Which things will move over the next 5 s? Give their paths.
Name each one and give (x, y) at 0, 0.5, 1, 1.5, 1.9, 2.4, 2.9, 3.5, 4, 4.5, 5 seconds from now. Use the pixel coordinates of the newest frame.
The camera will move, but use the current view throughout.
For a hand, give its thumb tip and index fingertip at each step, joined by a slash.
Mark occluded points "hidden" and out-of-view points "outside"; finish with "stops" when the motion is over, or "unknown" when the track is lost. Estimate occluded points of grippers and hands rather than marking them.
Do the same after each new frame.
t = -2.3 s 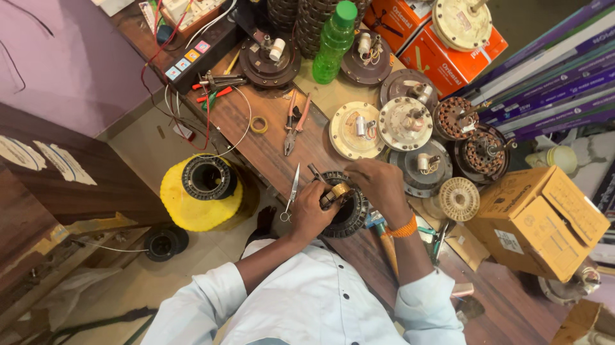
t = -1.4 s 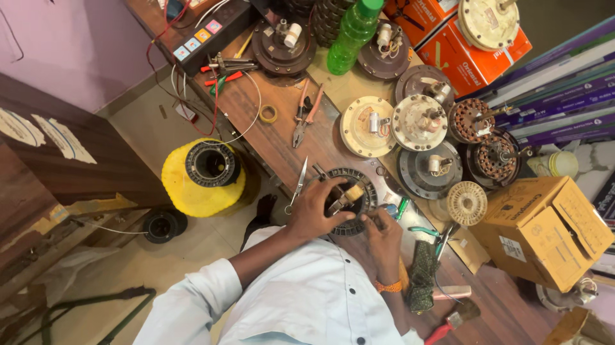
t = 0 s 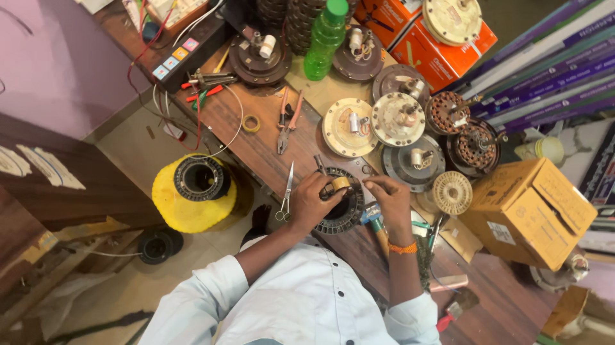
left hand: (344, 191)/(332, 183) (343, 191)/(334, 183) (318, 174)/(322, 153) (339, 197)/(335, 175) (348, 202)/(334, 187) (349, 196)/(339, 183) (349, 195)/(340, 181) (331, 190)/(317, 170) (338, 210)/(327, 180) (333, 204)/(334, 188) (338, 178)/(333, 156)
right hand: (366, 184)/(365, 179) (369, 193)/(368, 190) (332, 168)/(333, 162) (350, 197)/(356, 194) (354, 225)/(357, 228) (375, 202)/(377, 201) (343, 167)/(342, 164) (352, 200)/(352, 195) (348, 212)/(348, 210) (369, 182)/(370, 179) (339, 170)/(341, 165)

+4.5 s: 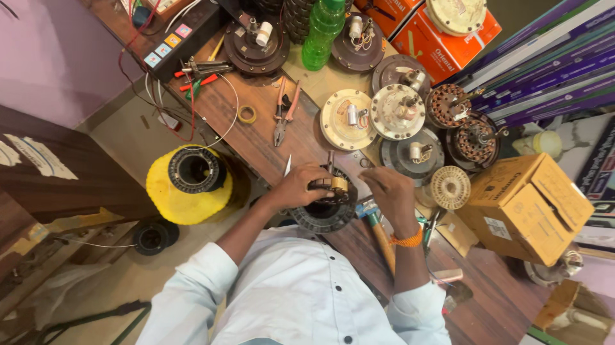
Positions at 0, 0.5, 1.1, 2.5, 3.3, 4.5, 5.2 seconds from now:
left hand: (329, 197)/(330, 181) (335, 172)/(330, 149) (338, 192)/(343, 168) (336, 186)/(333, 176) (339, 198)/(333, 183) (345, 200)/(338, 183) (321, 172)/(325, 167)
right hand: (365, 176)/(366, 172) (336, 163)/(338, 158) (340, 220)/(340, 219) (347, 208)/(348, 205) (367, 178)/(369, 174) (356, 221)/(356, 219) (340, 168)/(340, 165)

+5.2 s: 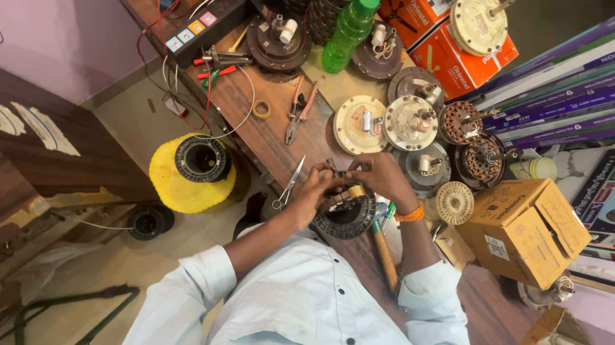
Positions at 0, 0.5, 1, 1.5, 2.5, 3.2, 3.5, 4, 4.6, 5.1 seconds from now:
left hand: (332, 174)/(334, 169) (349, 194)/(349, 181) (349, 204)/(342, 191) (336, 174)/(334, 170) (337, 195)/(336, 156) (350, 204)/(344, 189) (351, 205)/(344, 190) (350, 193)/(343, 165) (349, 205)/(341, 186) (353, 205)/(344, 187)
right hand: (351, 173)/(351, 169) (361, 217)/(364, 217) (377, 204)/(377, 203) (352, 173)/(352, 170) (355, 210)/(357, 208) (385, 200)/(387, 197) (365, 175)/(365, 170) (359, 198)/(363, 195) (351, 210)/(352, 208) (365, 217)/(365, 215)

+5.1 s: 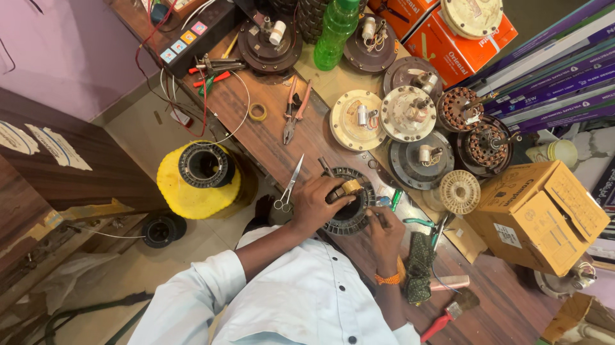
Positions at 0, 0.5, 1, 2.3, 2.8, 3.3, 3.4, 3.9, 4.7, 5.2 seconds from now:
left hand: (352, 199)/(342, 182) (351, 197)/(344, 180) (340, 182)/(332, 158) (352, 197)/(339, 186) (351, 195)/(342, 185) (341, 190)/(338, 155) (337, 176)/(331, 151) (344, 199)/(342, 179) (353, 200)/(340, 172) (340, 188)/(338, 165)
right hand: (368, 211)/(368, 210) (370, 178)/(369, 172) (351, 169)/(350, 170) (369, 214)/(369, 212) (381, 175)/(382, 168) (340, 156)/(337, 154) (343, 165)/(341, 163) (359, 212)/(361, 214) (347, 166)/(346, 164) (361, 202)/(363, 199)

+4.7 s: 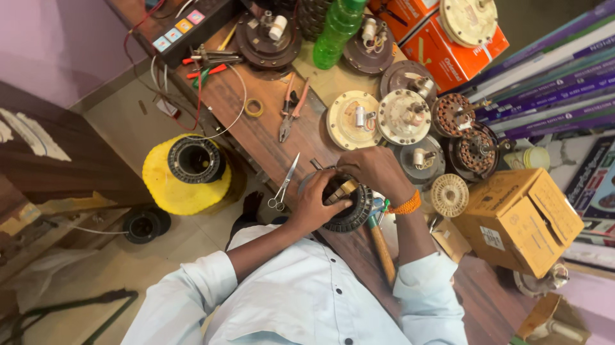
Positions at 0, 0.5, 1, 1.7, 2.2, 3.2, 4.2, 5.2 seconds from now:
left hand: (348, 201)/(336, 172) (336, 189)/(335, 165) (342, 197)/(337, 179) (340, 195)/(339, 177) (334, 187)/(341, 168) (342, 217)/(336, 176) (323, 181)/(318, 159) (336, 194)/(329, 180)
right hand: (344, 167)/(343, 164) (357, 203)/(359, 200) (356, 210)/(356, 210) (377, 174)/(376, 169) (345, 161)/(347, 157) (340, 218)/(339, 216) (329, 161)/(331, 159) (374, 195)/(376, 193)

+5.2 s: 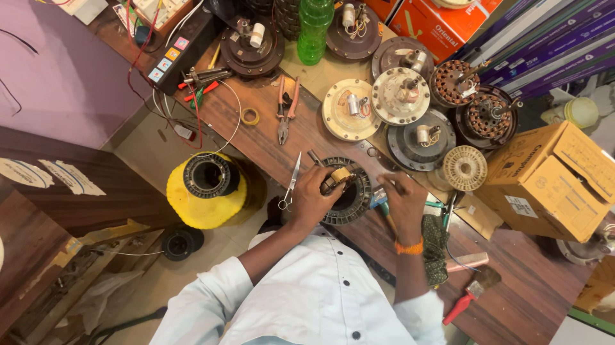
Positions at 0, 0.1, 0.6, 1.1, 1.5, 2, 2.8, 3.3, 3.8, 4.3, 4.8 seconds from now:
ceiling fan stator with metal shaft: (335, 180) (337, 178) (340, 180) (346, 185) (337, 179) (339, 176) (342, 176) (340, 176) (330, 178) (311, 183) (303, 183)
left hand: (342, 185)/(332, 172) (341, 184)/(332, 173) (326, 166)/(319, 147) (357, 194)/(339, 159) (346, 182)/(331, 160) (347, 179)/(337, 169) (345, 182)/(324, 146) (341, 185)/(335, 166) (334, 192)/(323, 165) (310, 189)/(307, 180) (304, 187)/(296, 181)
right hand: (382, 180)/(384, 177) (370, 165)/(372, 161) (326, 146)/(328, 145) (358, 198)/(358, 196) (352, 193)/(352, 192) (360, 156)/(361, 152) (354, 179)/(356, 177) (374, 187)/(372, 189) (347, 221)/(348, 216) (334, 226)/(333, 219) (357, 223)/(358, 216)

